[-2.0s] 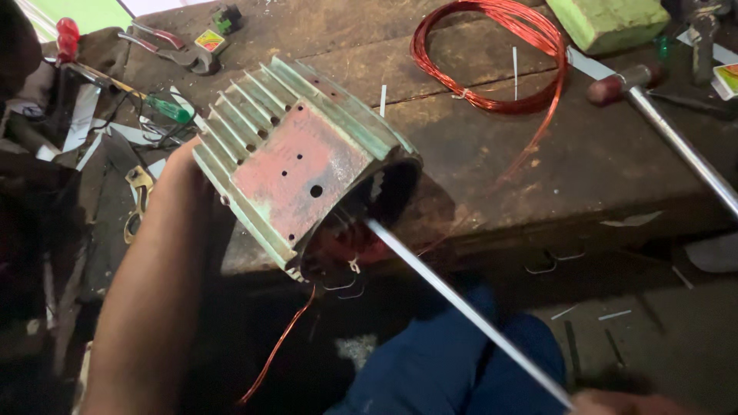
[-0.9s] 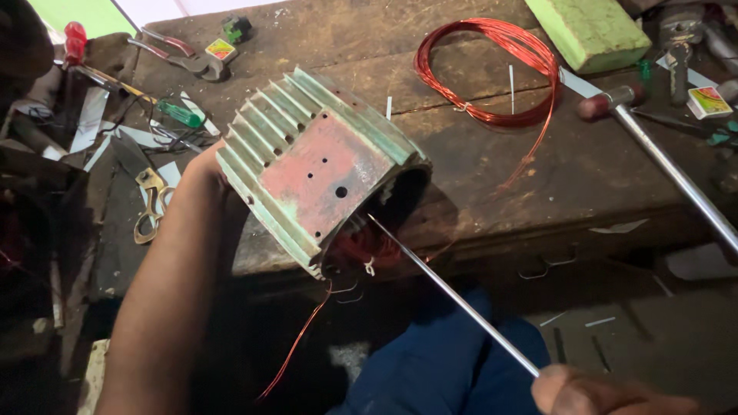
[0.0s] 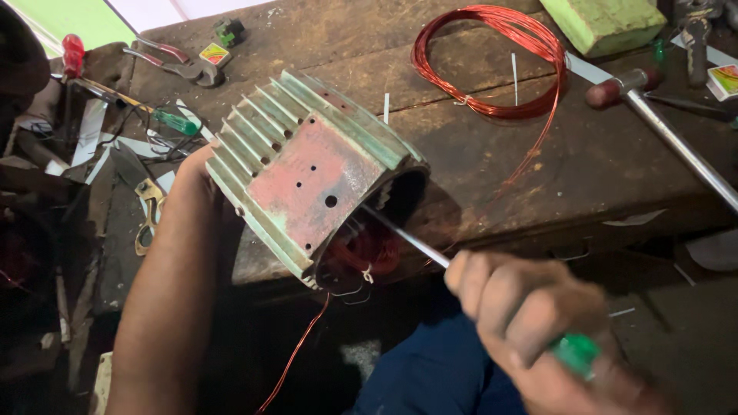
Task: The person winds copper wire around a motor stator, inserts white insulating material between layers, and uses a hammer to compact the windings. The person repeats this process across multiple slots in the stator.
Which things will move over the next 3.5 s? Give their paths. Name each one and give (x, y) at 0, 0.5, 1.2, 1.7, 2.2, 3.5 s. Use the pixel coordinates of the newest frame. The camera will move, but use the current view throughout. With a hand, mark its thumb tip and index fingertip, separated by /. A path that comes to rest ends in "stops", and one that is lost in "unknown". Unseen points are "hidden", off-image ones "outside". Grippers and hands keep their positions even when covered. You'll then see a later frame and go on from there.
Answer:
long screwdriver with green handle: (436, 256) (500, 320) (456, 299) (489, 305) (461, 283) (432, 273)
right hand: (640, 389)/(536, 367) (589, 350)/(626, 363) (600, 413)/(560, 406) outside outside/(578, 408) (616, 408)/(538, 397)

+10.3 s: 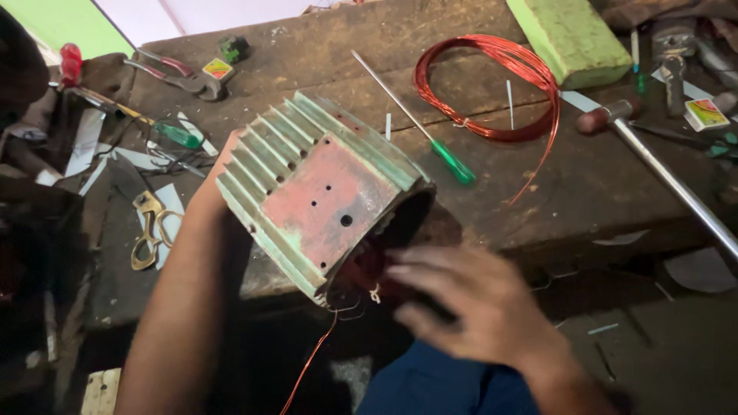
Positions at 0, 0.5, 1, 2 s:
left hand: (276, 148)/(284, 144) (269, 159)/(282, 142) (304, 148)/(320, 141) (289, 158)/(310, 140)
right hand: (415, 314)/(415, 276) (400, 294)/(402, 283) (398, 309)/(393, 264) (404, 282)/(397, 272)

